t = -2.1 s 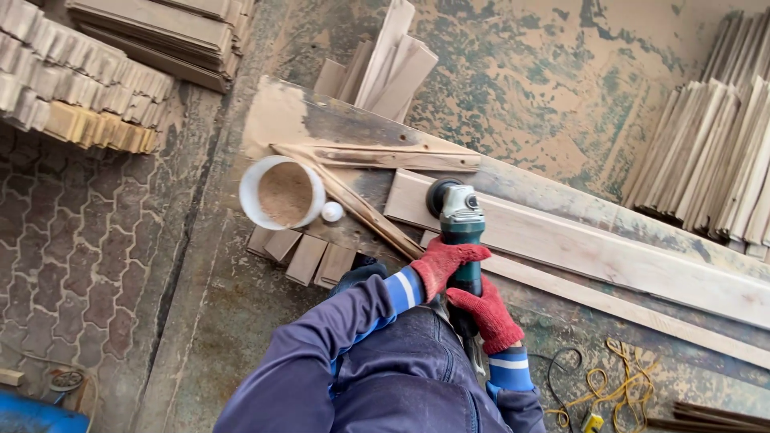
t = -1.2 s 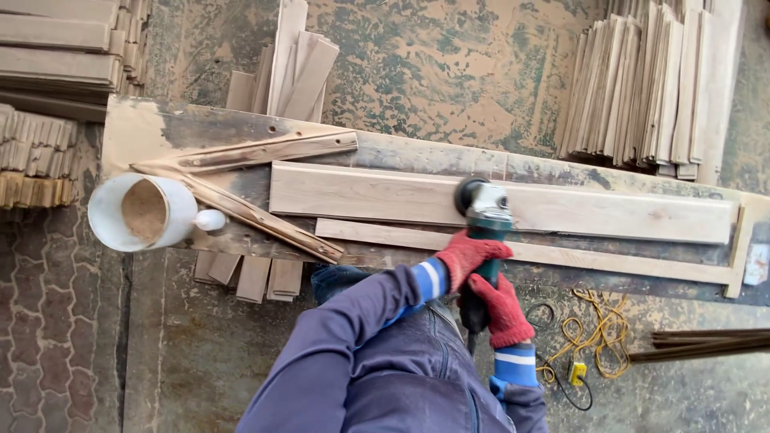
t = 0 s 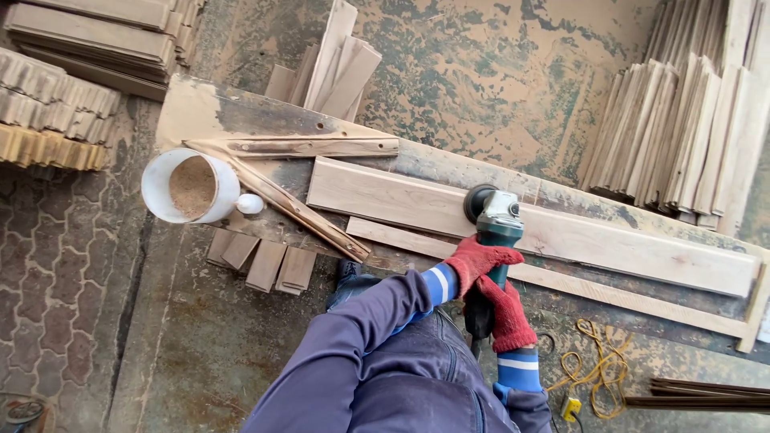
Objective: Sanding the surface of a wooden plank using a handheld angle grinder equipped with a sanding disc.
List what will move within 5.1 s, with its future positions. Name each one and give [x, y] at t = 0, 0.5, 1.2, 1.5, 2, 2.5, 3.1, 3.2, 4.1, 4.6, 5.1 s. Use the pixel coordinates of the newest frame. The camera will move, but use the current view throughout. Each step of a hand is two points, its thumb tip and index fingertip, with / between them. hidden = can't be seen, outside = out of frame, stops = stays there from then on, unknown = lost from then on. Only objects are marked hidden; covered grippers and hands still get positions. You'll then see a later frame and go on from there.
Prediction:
teal angle grinder: [496, 243] [428, 235] [528, 265] [486, 258] [515, 271] [483, 267] [471, 256] [445, 247] [561, 264] [454, 238] [456, 238]
left hand: [520, 259]/[503, 246] [450, 238]/[439, 230] [546, 283]/[530, 266] [511, 274]/[498, 259] [534, 287]/[518, 270] [504, 281]/[494, 269] [494, 272]/[481, 257] [465, 257]/[454, 246] [579, 280]/[562, 265] [478, 247]/[464, 237] [483, 250]/[470, 237]
right hand: [467, 277]/[473, 284] [417, 275]/[428, 271] [502, 293]/[505, 303] [468, 295]/[475, 299] [489, 302]/[493, 307] [471, 310]/[478, 307] [456, 295]/[462, 295] [435, 288]/[442, 285] [538, 290]/[536, 299] [445, 280]/[451, 275] [447, 280]/[453, 277]

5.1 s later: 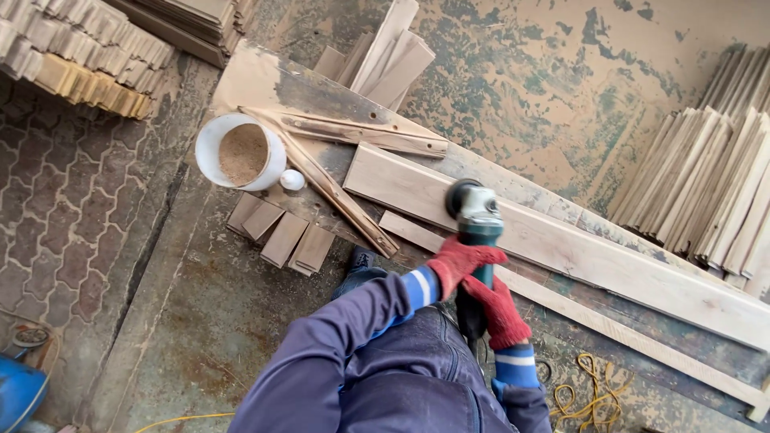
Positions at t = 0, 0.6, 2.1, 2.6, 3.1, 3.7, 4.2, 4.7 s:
teal angle grinder: [476, 242] [475, 247] [442, 226] [578, 290] [579, 290] [660, 431] [666, 397] [628, 308]
wide pale wooden plank: [561, 249] [561, 249] [561, 249] [561, 249] [561, 249] [569, 229] [591, 259] [572, 257]
left hand: [502, 257]/[490, 243] [497, 257]/[482, 248] [472, 227]/[451, 220] [601, 308]/[580, 287] [597, 331]/[592, 291] [570, 233]/[566, 198] [578, 250]/[578, 217] [374, 190]/[363, 185]
right hand: [461, 282]/[467, 280] [460, 286]/[467, 285] [438, 266]/[446, 262] [553, 312]/[552, 313] [538, 336]/[537, 309] outside/[618, 404] [612, 414]/[617, 374] [581, 354]/[574, 312]

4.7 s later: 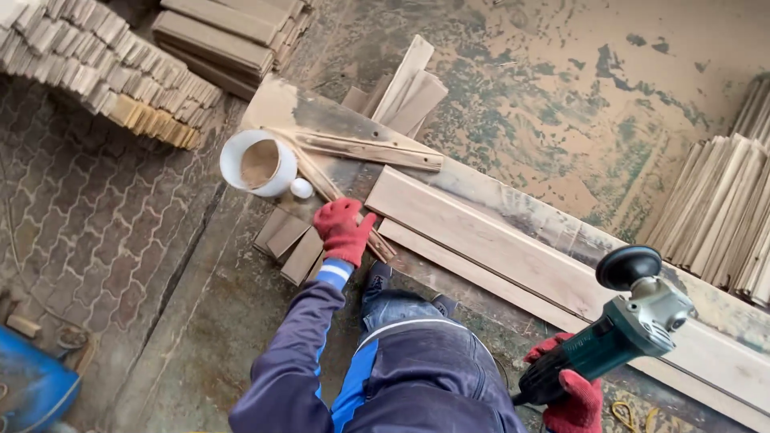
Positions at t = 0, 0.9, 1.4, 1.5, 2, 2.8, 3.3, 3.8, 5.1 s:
teal angle grinder: [614, 334] [500, 292] [512, 300] [509, 297] [466, 263] [500, 285] [448, 251] [438, 242] [518, 292]
left hand: [371, 214]/[361, 209] [518, 311]/[512, 297] [527, 319]/[525, 306] [524, 316]/[522, 304] [480, 276]/[477, 269] [511, 296]/[509, 291] [460, 260]/[460, 256] [455, 250]/[448, 244] [543, 311]/[532, 298]
right hand: [565, 380]/[561, 338] [486, 345]/[490, 325] [489, 356]/[496, 336] [487, 355]/[494, 334] [451, 320]/[459, 299] [476, 336]/[478, 325] [435, 303]/[442, 292] [419, 290]/[433, 287] [487, 338]/[501, 330]

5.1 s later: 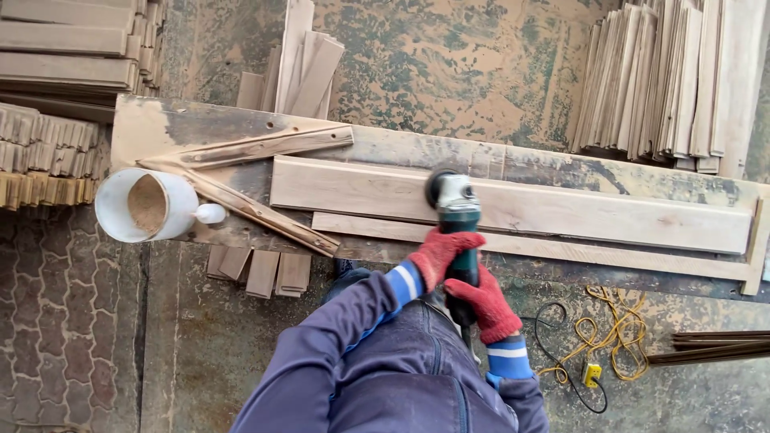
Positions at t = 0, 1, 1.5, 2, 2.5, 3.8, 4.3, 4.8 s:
teal angle grinder: [458, 232] [453, 237] [370, 229] [416, 232] [364, 231] [487, 234] [399, 231] [405, 230]
left hand: [485, 242]/[474, 232] [468, 247]/[463, 237] [394, 229]/[386, 225] [436, 244]/[427, 231] [390, 234]/[383, 228] [510, 244]/[493, 233] [422, 234]/[411, 227] [428, 233]/[420, 227]
right hand: [443, 287]/[455, 273] [447, 288]/[449, 280] [360, 283]/[373, 266] [393, 288]/[408, 279] [349, 285]/[365, 266] [465, 280]/[476, 278] [388, 279]/[402, 270] [393, 278]/[408, 271]

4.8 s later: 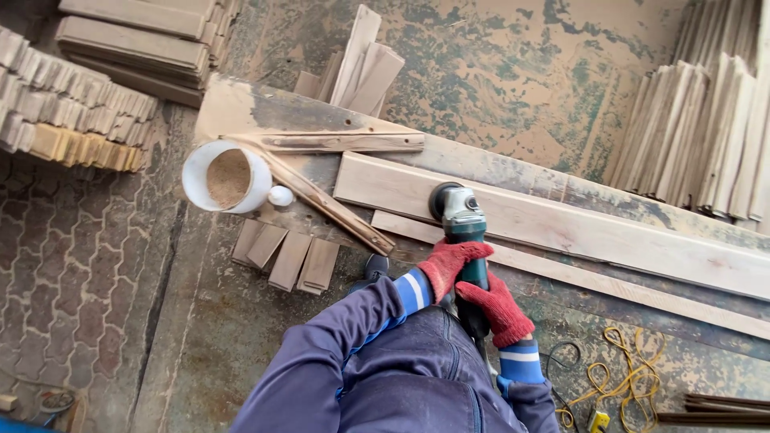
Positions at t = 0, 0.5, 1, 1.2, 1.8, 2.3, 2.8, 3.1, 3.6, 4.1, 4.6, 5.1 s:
teal angle grinder: [466, 242] [525, 258] [434, 233] [399, 229] [547, 262] [628, 278] [517, 258] [543, 258] [561, 257] [592, 253] [536, 234] [597, 254]
left hand: [490, 248]/[477, 241] [545, 270]/[536, 264] [454, 235]/[443, 228] [426, 228]/[415, 227] [570, 274]/[548, 257] [446, 185]/[444, 165] [412, 177]/[396, 155] [411, 176]/[398, 154] [409, 177]/[398, 154] [412, 177]/[399, 156] [409, 177]/[397, 157] [405, 172]/[396, 156]
right hand: [450, 287]/[462, 283] [512, 300]/[506, 298] [424, 282]/[435, 274] [401, 278]/[411, 267] [519, 283]/[527, 272] [593, 295]/[602, 289] [494, 286]/[508, 265] [514, 280]/[528, 265] [530, 282]/[543, 266] [564, 270]/[574, 259] [514, 258]/[525, 240] [567, 271]/[576, 260]

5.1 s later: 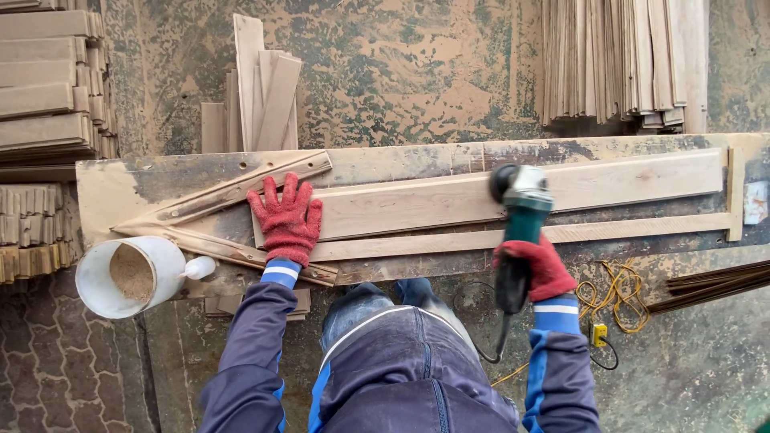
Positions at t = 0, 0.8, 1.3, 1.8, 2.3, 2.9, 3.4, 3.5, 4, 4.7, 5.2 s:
teal angle grinder: [523, 225] [485, 249] [444, 257] [506, 251] [412, 252] [529, 227] [397, 255] [407, 255] [425, 264] [477, 266] [414, 258]
wide pale wooden plank: [488, 196] [492, 193] [494, 192] [491, 196] [493, 191] [492, 199] [502, 192] [505, 191] [510, 192] [503, 195] [484, 185]
left hand: [318, 202]/[306, 186] [317, 202]/[305, 185] [317, 201]/[305, 184] [317, 202]/[305, 185] [313, 199]/[304, 182] [314, 203]/[306, 185] [312, 204]/[305, 185] [313, 206]/[307, 185] [307, 212]/[309, 189] [301, 210]/[307, 189] [297, 206]/[303, 184]
right hand: [501, 251]/[508, 235] [464, 281]/[473, 260] [430, 297]/[438, 262] [480, 282]/[492, 262] [402, 297]/[410, 259] [507, 253]/[513, 241] [386, 298]/[395, 261] [392, 295]/[402, 261] [404, 300]/[417, 271] [455, 294]/[467, 276] [399, 291]/[408, 264]

